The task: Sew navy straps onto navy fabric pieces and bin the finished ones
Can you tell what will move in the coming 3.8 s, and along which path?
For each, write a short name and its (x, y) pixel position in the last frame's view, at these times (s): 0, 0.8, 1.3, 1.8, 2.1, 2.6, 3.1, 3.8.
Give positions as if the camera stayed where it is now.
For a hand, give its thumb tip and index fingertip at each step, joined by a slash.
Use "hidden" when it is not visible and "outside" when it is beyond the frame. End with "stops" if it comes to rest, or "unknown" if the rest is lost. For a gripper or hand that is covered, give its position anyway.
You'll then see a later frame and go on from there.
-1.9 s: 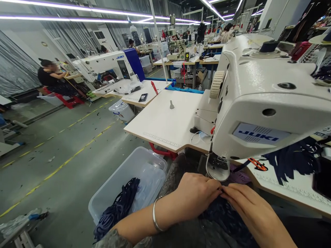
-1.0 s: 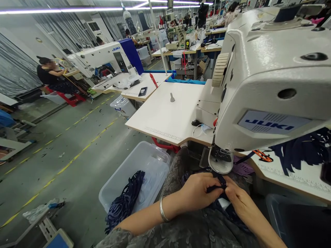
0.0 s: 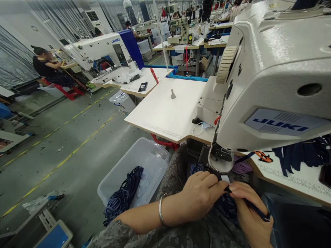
navy patterned fabric piece: (223, 205) (220, 190) (225, 194) (221, 195) (222, 194) (221, 195) (218, 196) (221, 203)
navy strap: (252, 206) (242, 164) (229, 156) (228, 155) (228, 154) (227, 154) (224, 153) (228, 155)
left hand: (224, 192)/(225, 186) (221, 170)/(225, 162) (217, 175)/(227, 168) (226, 172)/(227, 159) (226, 172)/(227, 158) (226, 172)/(227, 158) (226, 174)/(223, 157) (224, 175)/(228, 162)
right hand: (232, 193)/(232, 197) (227, 161)/(227, 157) (232, 151)/(230, 148) (229, 144)/(224, 140) stops

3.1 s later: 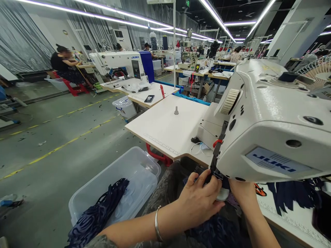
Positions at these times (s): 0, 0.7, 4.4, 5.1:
navy patterned fabric piece: (217, 226) (218, 235) (160, 185) (160, 185)
navy patterned fabric piece: hidden hidden (217, 219) (214, 225)
left hand: (223, 202)/(221, 183) (221, 204)/(225, 189) (181, 166)/(185, 167) (218, 205)/(213, 215)

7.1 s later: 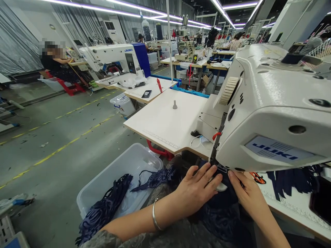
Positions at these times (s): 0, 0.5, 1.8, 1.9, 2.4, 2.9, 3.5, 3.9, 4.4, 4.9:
navy patterned fabric piece: (221, 207) (220, 205) (230, 205) (230, 208) (224, 214) (226, 208) (223, 208) (232, 213) (236, 217) (232, 215)
left hand: (215, 190)/(221, 177) (215, 191)/(221, 178) (220, 191)/(219, 180) (205, 182)/(207, 183) (207, 189)/(219, 187) (207, 185)/(219, 179) (208, 184)/(219, 178) (210, 185)/(218, 175) (206, 181)/(219, 175) (212, 187)/(212, 187)
right hand: (229, 173)/(223, 174) (228, 173)/(223, 171) (247, 199)/(245, 202) (256, 206)/(250, 205) (223, 174)/(225, 179) (230, 172)/(231, 173) (229, 172)/(232, 175) (246, 169)/(243, 170) (270, 165)/(272, 165) (299, 170)/(293, 177)

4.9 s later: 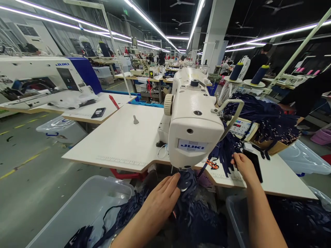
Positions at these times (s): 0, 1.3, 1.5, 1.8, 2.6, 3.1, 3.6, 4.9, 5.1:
navy strap: (232, 163) (196, 173) (194, 173) (194, 173) (189, 176) (188, 176) (187, 175) (189, 177) (190, 177)
left hand: (176, 195)/(177, 194) (184, 200)/(190, 191) (180, 201)/(189, 190) (182, 200)/(188, 189) (184, 197)/(188, 182) (190, 193)/(189, 178) stops
right hand: (231, 152)/(231, 158) (189, 173)/(191, 173) (189, 172)/(192, 175) (189, 173)/(191, 174) (187, 168)/(186, 164) (191, 157)/(191, 152) unknown

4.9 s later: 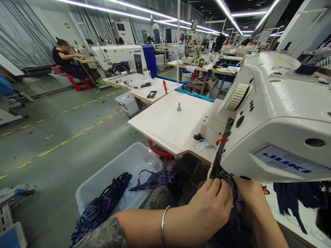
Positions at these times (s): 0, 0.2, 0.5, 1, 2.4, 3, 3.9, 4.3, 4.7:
navy patterned fabric piece: (233, 217) (234, 218) (234, 216) (233, 215) (205, 207) (222, 224) (224, 233) (227, 235) (225, 229)
navy strap: (231, 183) (232, 184) (232, 184) (231, 182) outside (232, 198) (226, 209) (229, 213) (232, 204)
left hand: (231, 202)/(230, 187) (233, 201)/(230, 186) (234, 201)/(229, 185) (232, 200)/(229, 183) (167, 160)/(164, 158) (227, 205)/(232, 192) (217, 210)/(218, 217) (218, 218)/(219, 224) (224, 213)/(224, 213)
right hand: (234, 159)/(236, 152) (233, 158)/(233, 152) (232, 158)/(233, 152) (227, 162)/(227, 156) outside (233, 205)/(230, 201) (230, 211)/(223, 207) (231, 212)/(227, 210) (241, 206)/(231, 195)

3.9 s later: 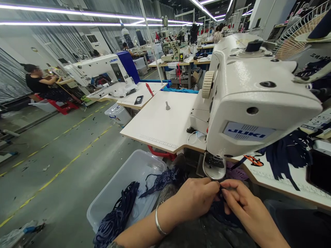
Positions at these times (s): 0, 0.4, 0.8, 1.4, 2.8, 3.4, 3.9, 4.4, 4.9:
navy patterned fabric piece: (222, 210) (225, 211) (222, 206) (220, 204) (224, 212) (215, 196) (221, 197) stops
navy strap: (221, 189) (224, 192) (225, 183) (224, 183) (250, 198) (224, 165) (227, 162) (227, 162) (229, 160)
left hand: (214, 192)/(216, 199) (216, 199)/(217, 204) (218, 193)/(219, 193) (222, 188)/(213, 184) (222, 201)/(229, 197) (205, 174)/(205, 167) (211, 183)/(221, 178) (210, 180)/(220, 179) (212, 179)/(221, 175)
right hand: (224, 190)/(219, 188) (226, 191)/(223, 190) (233, 182)/(224, 175) (232, 193)/(223, 193) (231, 197)/(234, 200) (218, 169)/(219, 167) (223, 163)/(224, 163) (221, 164)/(226, 168) (225, 157)/(225, 157)

